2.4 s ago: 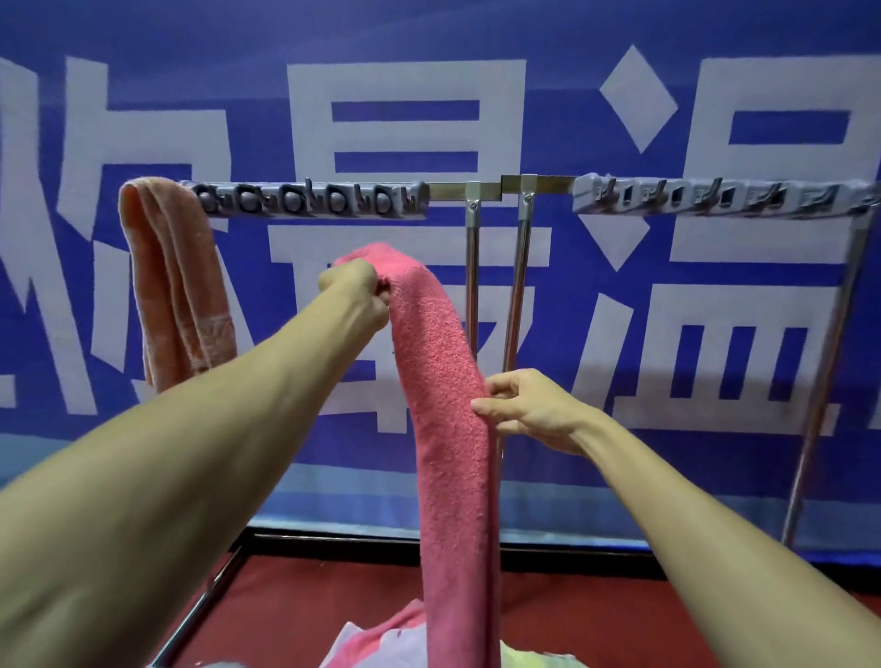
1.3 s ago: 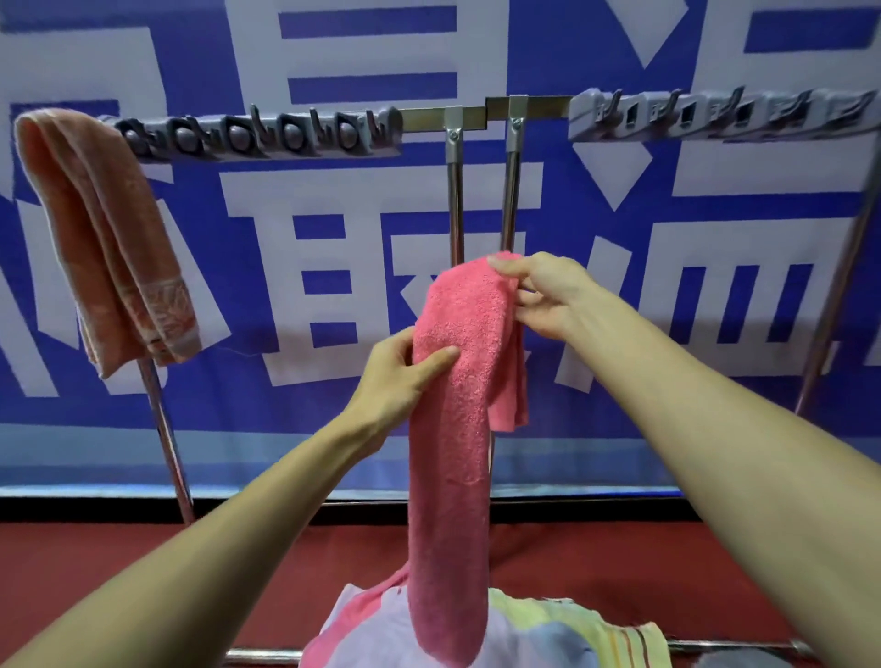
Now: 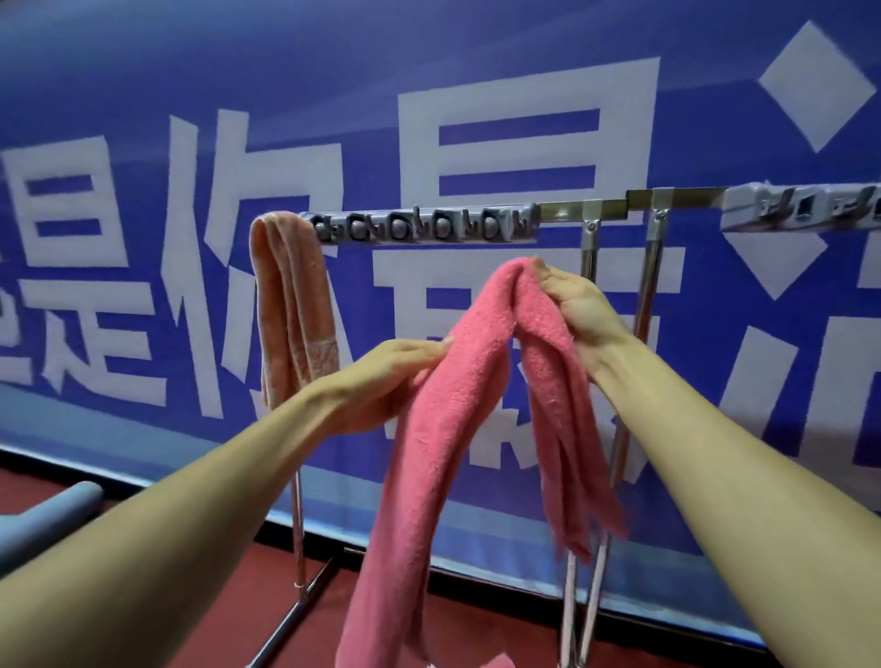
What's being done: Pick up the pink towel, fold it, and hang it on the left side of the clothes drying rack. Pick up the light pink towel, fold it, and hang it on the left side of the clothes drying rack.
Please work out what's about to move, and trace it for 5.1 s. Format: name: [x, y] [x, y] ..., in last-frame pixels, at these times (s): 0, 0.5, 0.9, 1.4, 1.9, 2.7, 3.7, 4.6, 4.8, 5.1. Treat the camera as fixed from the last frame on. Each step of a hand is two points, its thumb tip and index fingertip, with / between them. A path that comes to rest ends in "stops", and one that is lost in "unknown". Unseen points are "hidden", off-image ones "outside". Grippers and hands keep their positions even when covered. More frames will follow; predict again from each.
pink towel: [461, 399] [375, 341] [297, 285] [310, 314] [431, 483] stops
left hand: [456, 349]/[470, 363] [362, 276]/[376, 280] [307, 214]/[317, 222] [320, 252]/[325, 265] [303, 276]/[309, 279] [589, 656]/[592, 666] outside [553, 628]/[533, 655] [539, 589]/[531, 617] [512, 577]/[512, 594]
right hand: [524, 263]/[506, 269] [420, 261]/[409, 258] [350, 227]/[345, 221] [341, 238]/[371, 260] [366, 278]/[363, 282] [625, 625]/[622, 633] outside [555, 635]/[565, 638] [557, 635]/[569, 633] [572, 623]/[573, 616]

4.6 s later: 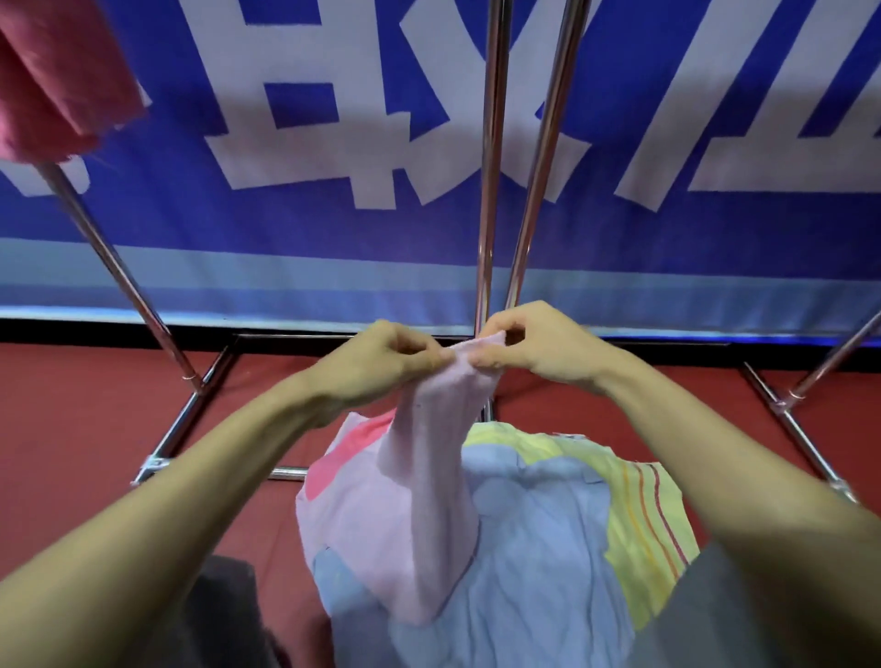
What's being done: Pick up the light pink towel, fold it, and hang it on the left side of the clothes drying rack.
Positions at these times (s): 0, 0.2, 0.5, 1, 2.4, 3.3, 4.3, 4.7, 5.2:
light pink striped towel: [420, 503] [425, 473] [431, 446] [471, 465] [435, 456] [437, 452] [410, 419] [375, 430] [406, 441]
left hand: [460, 350]/[436, 384] [441, 313]/[433, 345] [406, 306]/[406, 324] [469, 306]/[478, 328] [464, 328]/[466, 328] [455, 330]/[480, 307] [385, 290]/[409, 283] [355, 282]/[379, 274] [415, 311]/[438, 315]
right hand: [463, 358]/[475, 360] [466, 358]/[480, 353] [484, 341]/[486, 333] [483, 342]/[494, 318] [484, 340]/[480, 343] [471, 377]/[478, 327] [531, 359]/[511, 360] [498, 366]/[479, 351] [453, 372]/[465, 381]

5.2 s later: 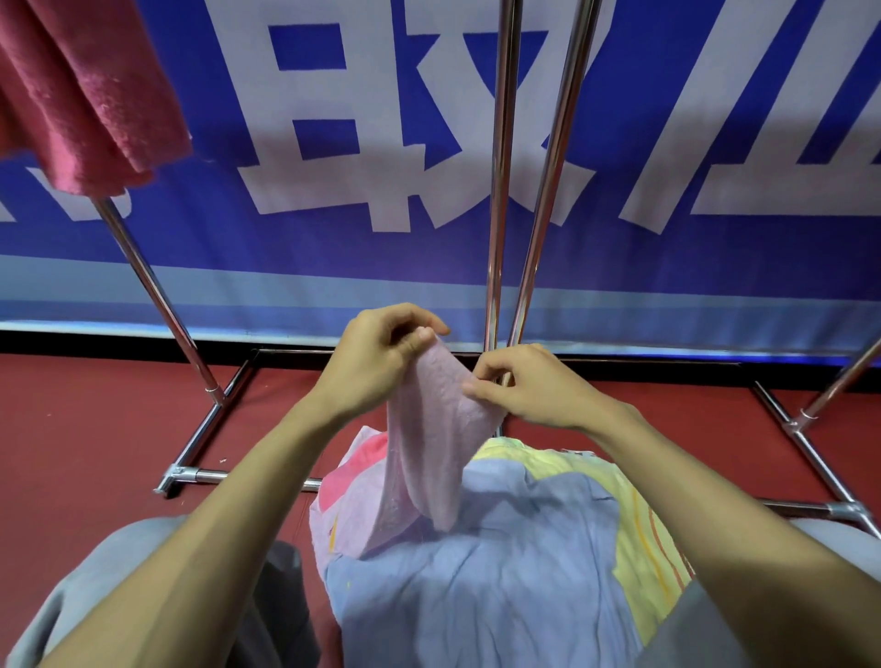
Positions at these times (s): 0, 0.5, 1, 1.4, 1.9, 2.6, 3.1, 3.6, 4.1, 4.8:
light pink striped towel: [417, 448] [410, 454] [423, 382] [424, 266] outside [547, 281] [497, 438] [492, 449] [499, 445] [501, 413]
left hand: [426, 328]/[447, 332] [422, 341]/[447, 336] [365, 249]/[379, 243] outside unknown
right hand: [461, 385]/[472, 394] [453, 399]/[467, 408] [534, 242]/[527, 248] outside unknown

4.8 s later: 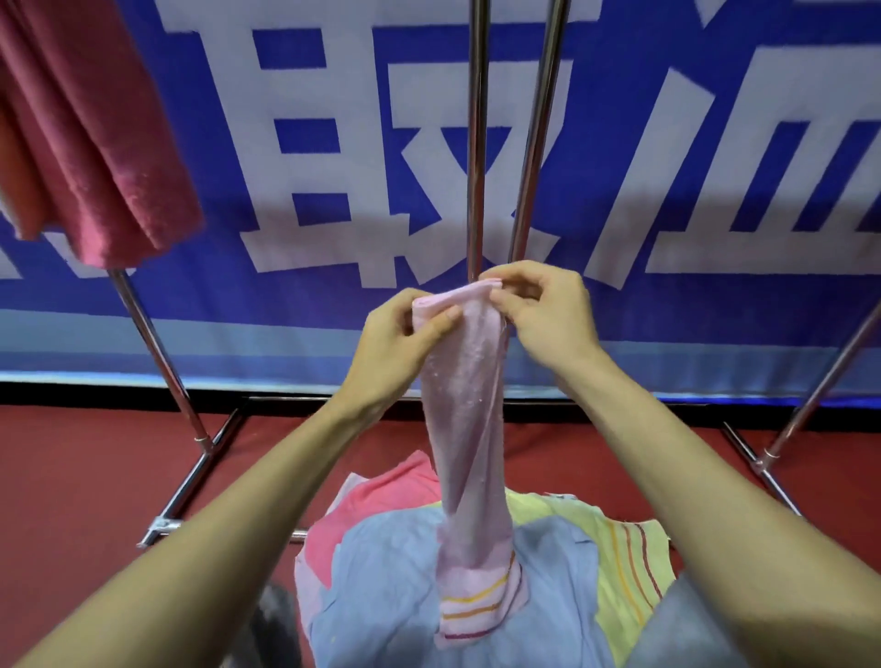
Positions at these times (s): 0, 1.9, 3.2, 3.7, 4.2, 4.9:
light pink striped towel: [471, 461] [474, 345] [462, 137] outside [183, 57] [139, 50]
left hand: [458, 311]/[453, 315] [308, 162]/[337, 181] outside outside outside outside
right hand: [491, 293]/[477, 277] [466, 169]/[459, 124] outside/[456, 6] outside outside outside

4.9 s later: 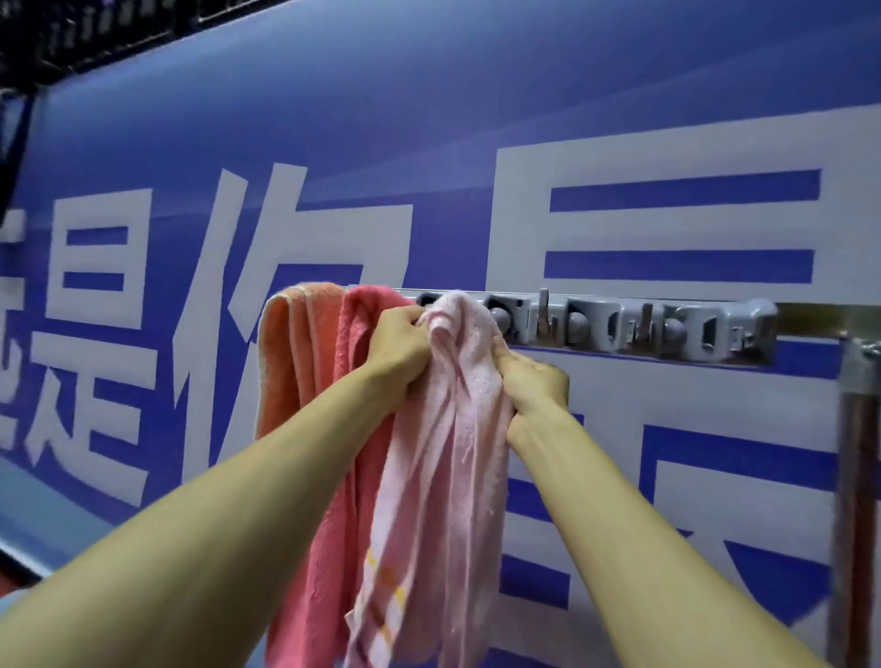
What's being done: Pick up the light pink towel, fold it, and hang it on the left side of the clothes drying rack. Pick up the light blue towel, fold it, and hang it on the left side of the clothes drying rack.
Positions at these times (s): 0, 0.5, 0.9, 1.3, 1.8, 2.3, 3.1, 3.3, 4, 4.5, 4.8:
left hand: [444, 331]/[445, 347] [420, 348]/[434, 346] outside outside outside outside outside outside outside outside outside
right hand: [477, 331]/[480, 352] [524, 401]/[515, 400] outside outside unknown

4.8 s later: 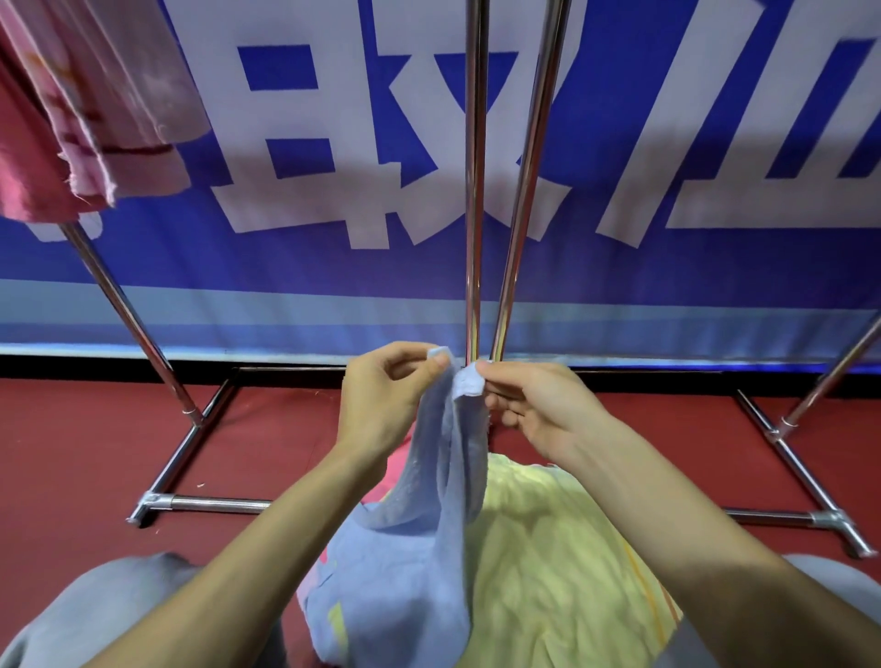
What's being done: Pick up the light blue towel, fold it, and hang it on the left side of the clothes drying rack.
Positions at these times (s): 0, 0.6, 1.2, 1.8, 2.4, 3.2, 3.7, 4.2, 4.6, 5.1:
light blue towel: [413, 530] [418, 546] [401, 536] [369, 539] [389, 200] [458, 439] [452, 484] [448, 517] [452, 517] [457, 489]
left hand: [447, 356]/[447, 355] [454, 366]/[464, 361] [420, 361]/[433, 356] [349, 276]/[359, 274] outside [369, 243]/[381, 237] [426, 349]/[434, 348] [464, 407]/[449, 362] [429, 410]/[429, 334] [463, 361]/[472, 349]
right hand: [471, 369]/[472, 374] [476, 361]/[466, 370] [441, 406]/[478, 425] [498, 328]/[514, 352] outside [525, 243]/[533, 259] [481, 344]/[470, 357] [481, 370]/[461, 378] [479, 364]/[476, 368] [507, 343]/[489, 337]

